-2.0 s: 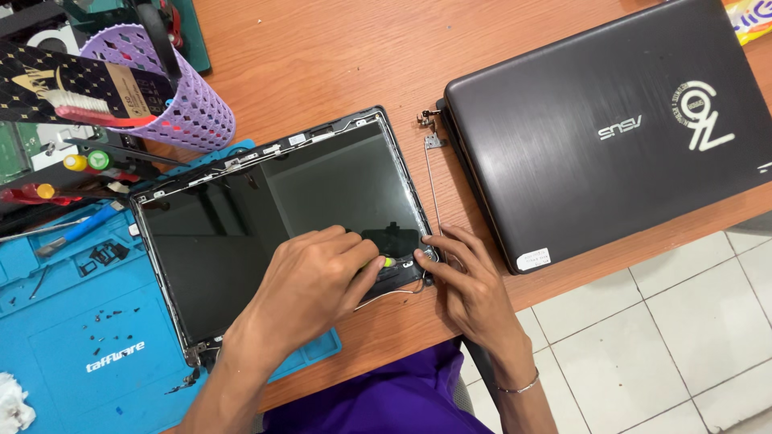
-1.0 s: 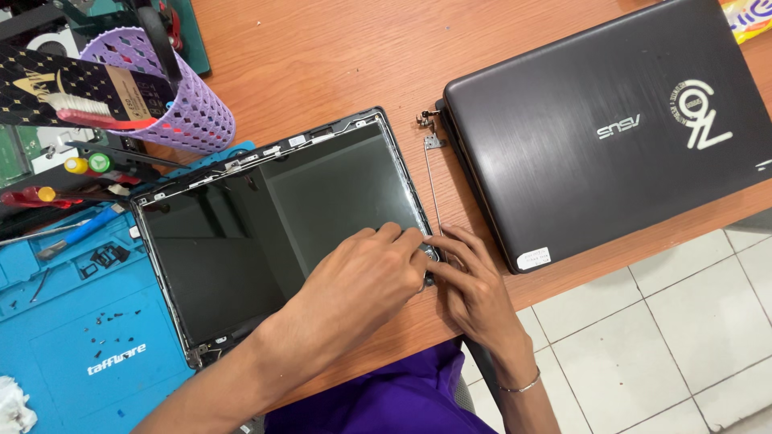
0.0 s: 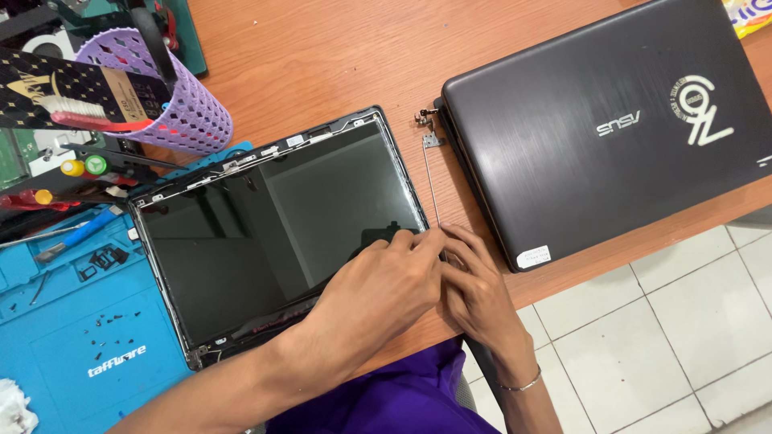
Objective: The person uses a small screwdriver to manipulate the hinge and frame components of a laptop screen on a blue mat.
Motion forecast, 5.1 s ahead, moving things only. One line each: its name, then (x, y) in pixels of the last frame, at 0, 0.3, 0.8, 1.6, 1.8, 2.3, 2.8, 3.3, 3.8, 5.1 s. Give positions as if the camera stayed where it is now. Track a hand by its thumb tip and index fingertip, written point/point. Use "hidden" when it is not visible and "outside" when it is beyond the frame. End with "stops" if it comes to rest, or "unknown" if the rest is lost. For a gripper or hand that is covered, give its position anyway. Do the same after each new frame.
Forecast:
left hand: (401, 273)/(402, 255) (395, 266)/(392, 254) (393, 273)/(388, 267) (403, 271)/(397, 259) (407, 277)/(404, 263) (408, 274)/(399, 259) (404, 281)/(399, 265) (404, 274)/(401, 254) (407, 279)/(404, 262) (391, 273)/(390, 262)

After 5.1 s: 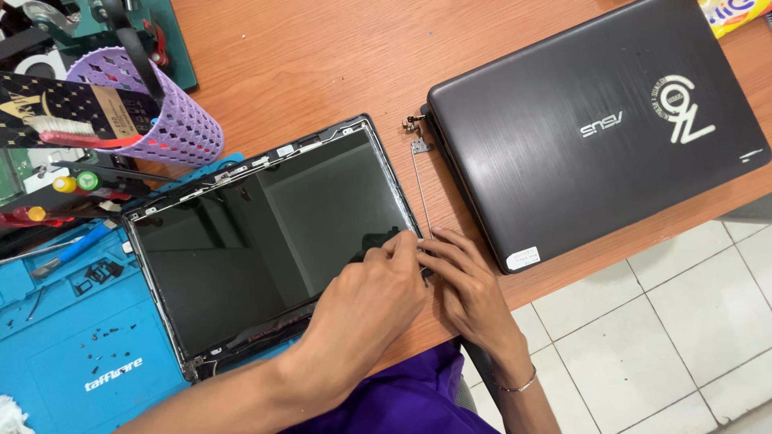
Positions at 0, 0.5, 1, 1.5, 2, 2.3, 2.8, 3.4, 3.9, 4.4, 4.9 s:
small lime-green screwdriver: hidden hidden (352, 264) (332, 164) (397, 105) (366, 110) (249, 160) (270, 287) (274, 262) (331, 135) (337, 128)
metal hinge with long thin bracket: (419, 178) (419, 178) (419, 178) (419, 178) (419, 178) (399, 183) (361, 213) (367, 224) (387, 230) (395, 241) (397, 228)
left hand: (384, 278)/(382, 266) (383, 281)/(384, 266) (339, 270)/(329, 269) (345, 185)/(333, 176) (396, 127)/(390, 125) (370, 122)/(366, 122) (261, 161)/(255, 160) (284, 278)/(279, 280) (294, 255)/(293, 263) (351, 152)/(342, 157) (348, 148)/(338, 151)
right hand: (449, 279)/(419, 257) (439, 265)/(426, 233) (427, 260)/(424, 228) (428, 255)/(418, 222) (428, 257)/(420, 225) (425, 256)/(428, 222) (413, 246)/(411, 233) (423, 175)/(414, 170) (382, 166)/(373, 164) (368, 195)/(363, 189) (372, 200)/(368, 183)

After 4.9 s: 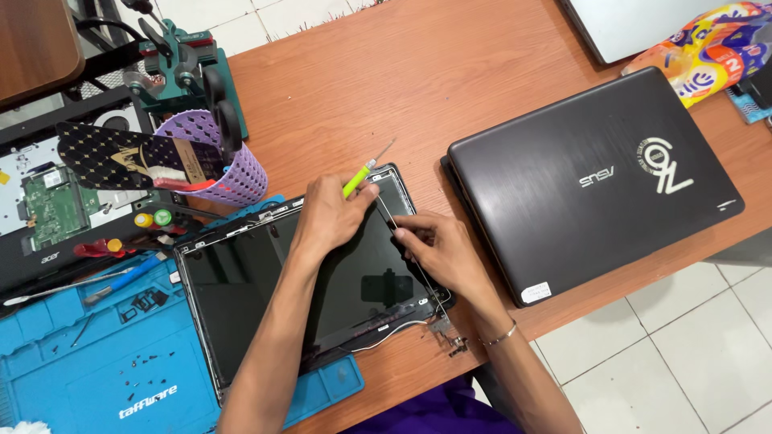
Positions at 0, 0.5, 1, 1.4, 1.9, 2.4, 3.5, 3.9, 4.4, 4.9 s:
small lime-green screwdriver: (365, 171) (367, 142) (383, 149) (374, 148) (385, 156) (380, 160) (357, 145) (359, 147) (376, 147) (394, 154)
metal hinge with long thin bracket: (414, 262) (418, 241) stops
left hand: (375, 188)/(364, 191) (375, 162)/(365, 165) (390, 166)/(379, 167) (380, 158)/(373, 158) (388, 169)/(386, 164) (362, 173)/(382, 167) (351, 159)/(359, 156) (351, 161)/(360, 158) (381, 162)/(375, 159) (388, 167)/(376, 160)
right hand: (397, 234)/(392, 219) (435, 280)/(428, 252) (441, 320)/(439, 293) (446, 318)/(444, 297) (441, 317)/(436, 297) (438, 318)/(434, 295) (446, 314)/(443, 293) (444, 315)/(439, 292) (437, 321)/(432, 296) (437, 324)/(433, 298)

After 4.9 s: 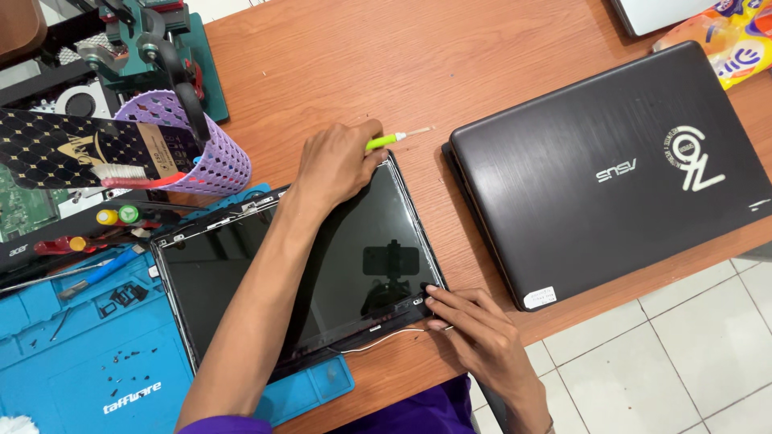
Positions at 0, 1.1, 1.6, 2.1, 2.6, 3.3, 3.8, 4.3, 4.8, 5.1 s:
small lime-green screwdriver: (393, 139) (390, 141) (392, 145) (392, 147) (395, 146) (394, 147) (393, 149) (392, 150) (391, 150) (408, 278)
left hand: (385, 153)/(373, 145) (383, 150)/(373, 142) (386, 149)/(375, 142) (385, 151)/(375, 145) (385, 151)/(377, 144) (382, 150)/(377, 143) (380, 153)/(377, 142) (380, 154)/(376, 145) (382, 150)/(376, 142) (413, 289)/(404, 275)
right hand: (432, 327)/(429, 301) (454, 323)/(446, 304) (454, 326)/(446, 309) (440, 334)/(443, 309) (433, 332)/(432, 321) (439, 332)/(444, 325) (453, 327)/(468, 307) (450, 327)/(454, 302) stops

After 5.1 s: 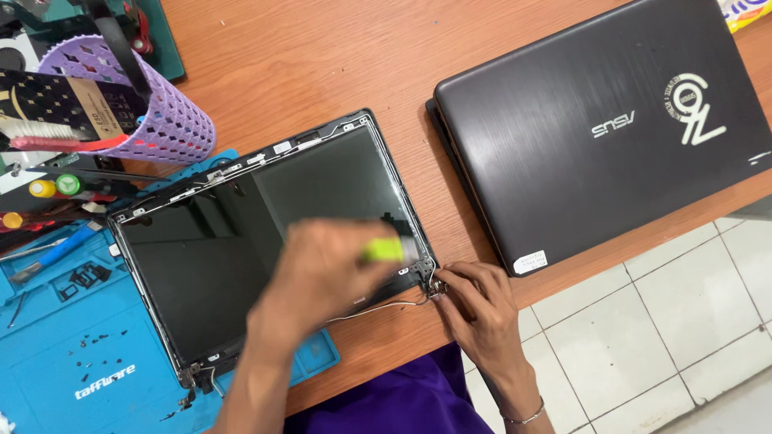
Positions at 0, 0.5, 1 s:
small lime-green screwdriver: (392, 250) (422, 335) (421, 344)
thin white antenna wire: (379, 306) (415, 307) (412, 318)
left hand: (397, 260)/(388, 247) (396, 321)/(397, 313) (391, 329)/(404, 314)

